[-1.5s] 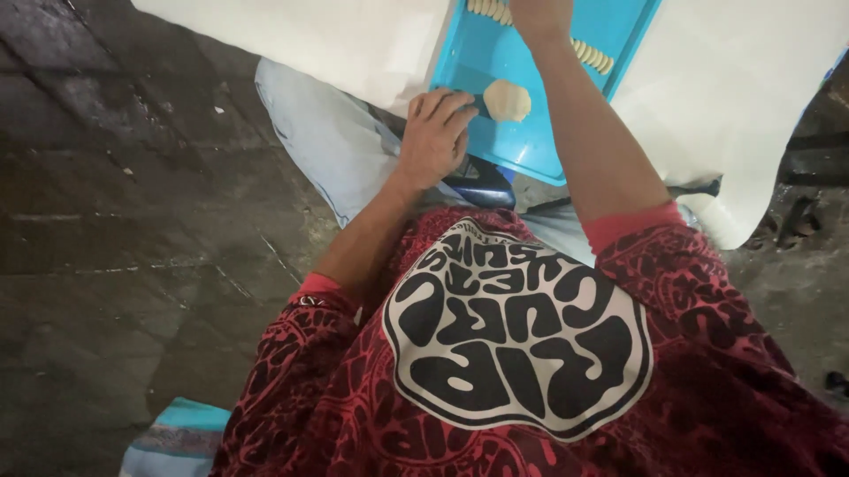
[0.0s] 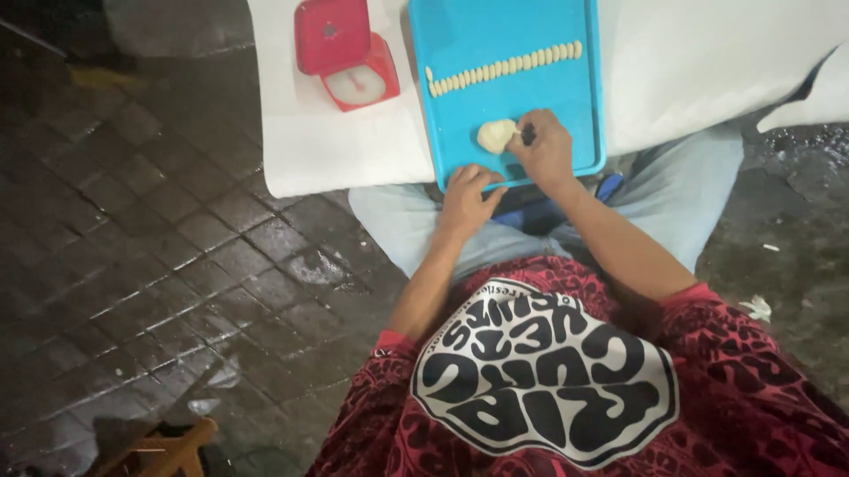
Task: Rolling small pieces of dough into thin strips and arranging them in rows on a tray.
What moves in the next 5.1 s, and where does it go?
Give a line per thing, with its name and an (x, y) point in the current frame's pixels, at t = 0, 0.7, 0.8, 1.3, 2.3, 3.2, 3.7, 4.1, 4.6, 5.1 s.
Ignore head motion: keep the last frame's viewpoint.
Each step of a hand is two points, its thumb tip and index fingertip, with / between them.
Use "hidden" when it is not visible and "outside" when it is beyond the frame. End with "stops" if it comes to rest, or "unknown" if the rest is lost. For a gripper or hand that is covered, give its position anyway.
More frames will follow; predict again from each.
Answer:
small pale dough piece: (516, 130) (515, 143) (516, 141) (525, 138) hidden hidden hidden (474, 173) (494, 166) (478, 189)
left hand: (504, 191)/(502, 183) (505, 183)/(502, 176) (503, 179)/(501, 174) (503, 182)/(502, 165) (510, 178)/(506, 159) (509, 178)/(503, 165) (456, 159)/(448, 142) (474, 169)/(476, 159) (484, 167)/(485, 159) (471, 185)/(478, 186)
right hand: (513, 136)/(521, 129) (515, 144)/(517, 139) (519, 145)/(518, 140) (528, 144)/(526, 133) unknown

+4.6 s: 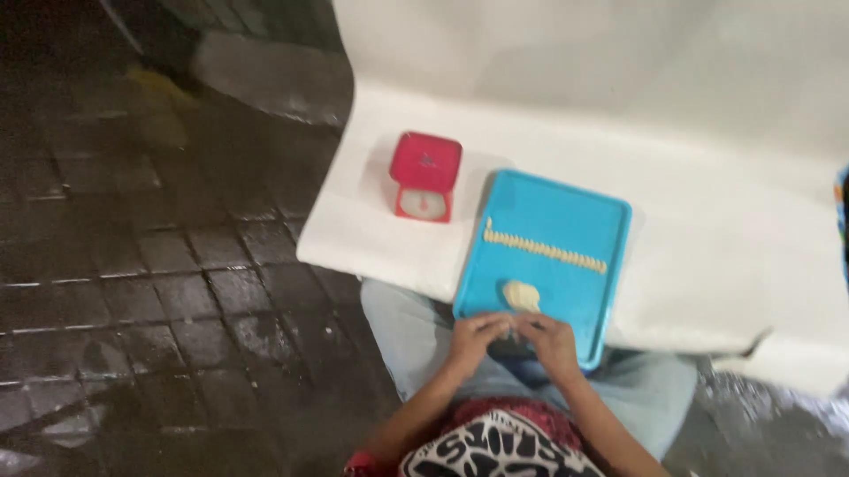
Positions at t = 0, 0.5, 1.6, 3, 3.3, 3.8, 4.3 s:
small pale dough piece: (512, 325) (495, 339) hidden hidden hidden hidden (461, 314)
left hand: (505, 323)/(506, 316) (486, 334)/(490, 336) (490, 325)/(523, 318) (524, 315)/(530, 320) (511, 327)/(522, 328) (500, 326)/(514, 326) (471, 316)/(468, 308)
right hand: (517, 327)/(516, 324) (499, 342)/(500, 338) (524, 342)/(508, 285) (531, 342)/(531, 281) (541, 342)/(534, 285) (510, 311)/(530, 266) (584, 295)/(615, 282)

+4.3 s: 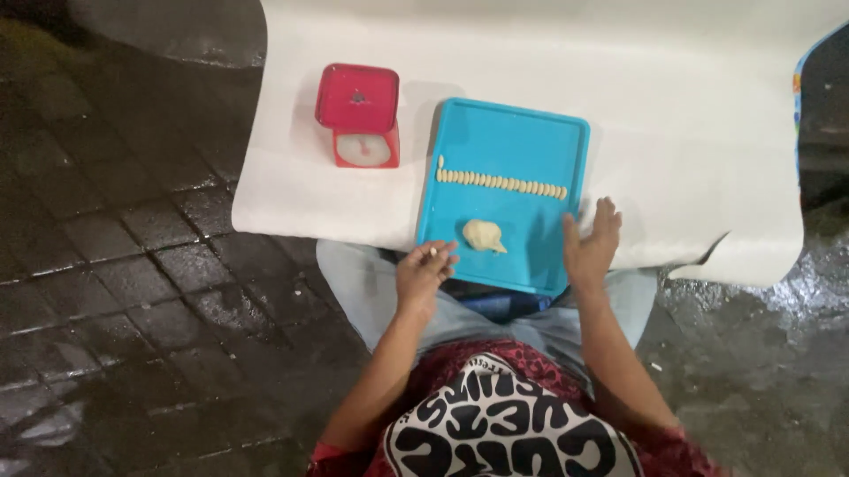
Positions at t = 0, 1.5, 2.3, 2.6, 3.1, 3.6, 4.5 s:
small pale dough piece: (432, 252) hidden (471, 169) (510, 176) stops
small pale dough piece: hidden hidden hidden hidden hidden (499, 246) (560, 235)
left hand: (446, 251)/(441, 242) (443, 154)/(442, 158) (444, 158)/(443, 139) (473, 226)/(483, 189) (493, 234)/(515, 217) (489, 242)/(510, 223) (493, 206)/(508, 180)
right hand: (563, 216)/(596, 198) (565, 215)/(594, 194) (562, 211)/(592, 191) (537, 225)/(558, 204) (496, 246)/(504, 231) (494, 252)/(501, 247) (572, 228)/(567, 220)

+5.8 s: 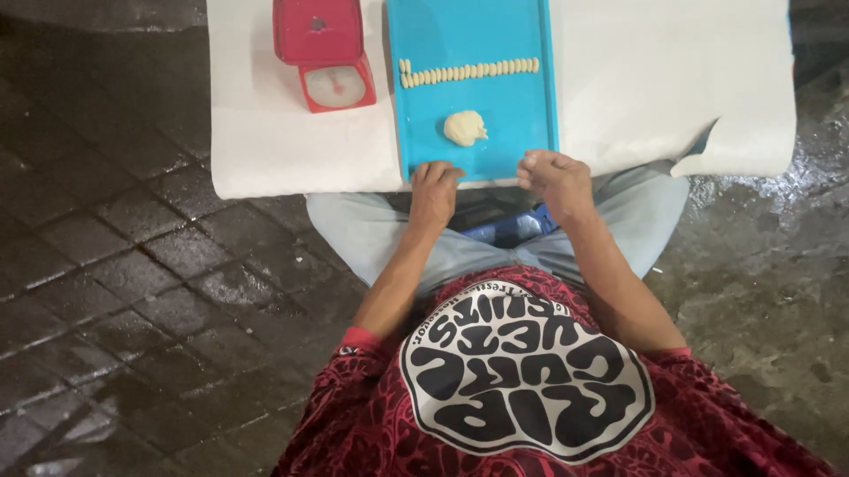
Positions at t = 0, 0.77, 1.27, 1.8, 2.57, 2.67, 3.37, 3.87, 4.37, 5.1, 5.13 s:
small pale dough piece: (525, 159) hidden hidden hidden hidden hidden (453, 155) (420, 58) (428, 60) (427, 68) (427, 68)
left hand: (459, 179)/(466, 172) (493, 211)/(502, 190) (457, 190)/(495, 157) (451, 191)/(467, 144) (453, 171)/(496, 148) (449, 163)/(494, 146) (410, 141)/(445, 114) (428, 175)/(434, 155) stops
right hand: (531, 160)/(530, 153) (469, 190)/(486, 117) (477, 251)/(460, 158) (493, 227)/(487, 144) (497, 169)/(507, 115) (468, 165)/(495, 115) (454, 165)/(456, 153) (426, 63)/(429, 55) (441, 49)/(428, 39) (432, 69)/(427, 57) (431, 70)/(428, 58)

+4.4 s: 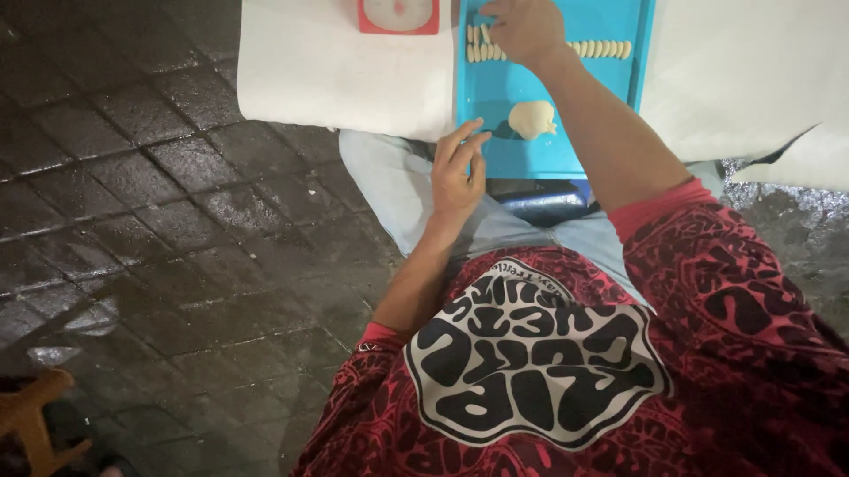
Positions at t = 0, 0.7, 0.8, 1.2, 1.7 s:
small pale dough piece: (486, 34) (483, 43) (484, 43) (481, 49) (493, 50)
left hand: (478, 153)/(488, 136) (480, 157)/(490, 140) (480, 157)/(490, 140) (473, 154)/(465, 126) (469, 157)/(463, 127)
right hand: (501, 24)/(489, 11) (489, 45)/(486, 31) (488, 45)/(486, 32) (490, 46)/(488, 42) (555, 65)/(558, 56)

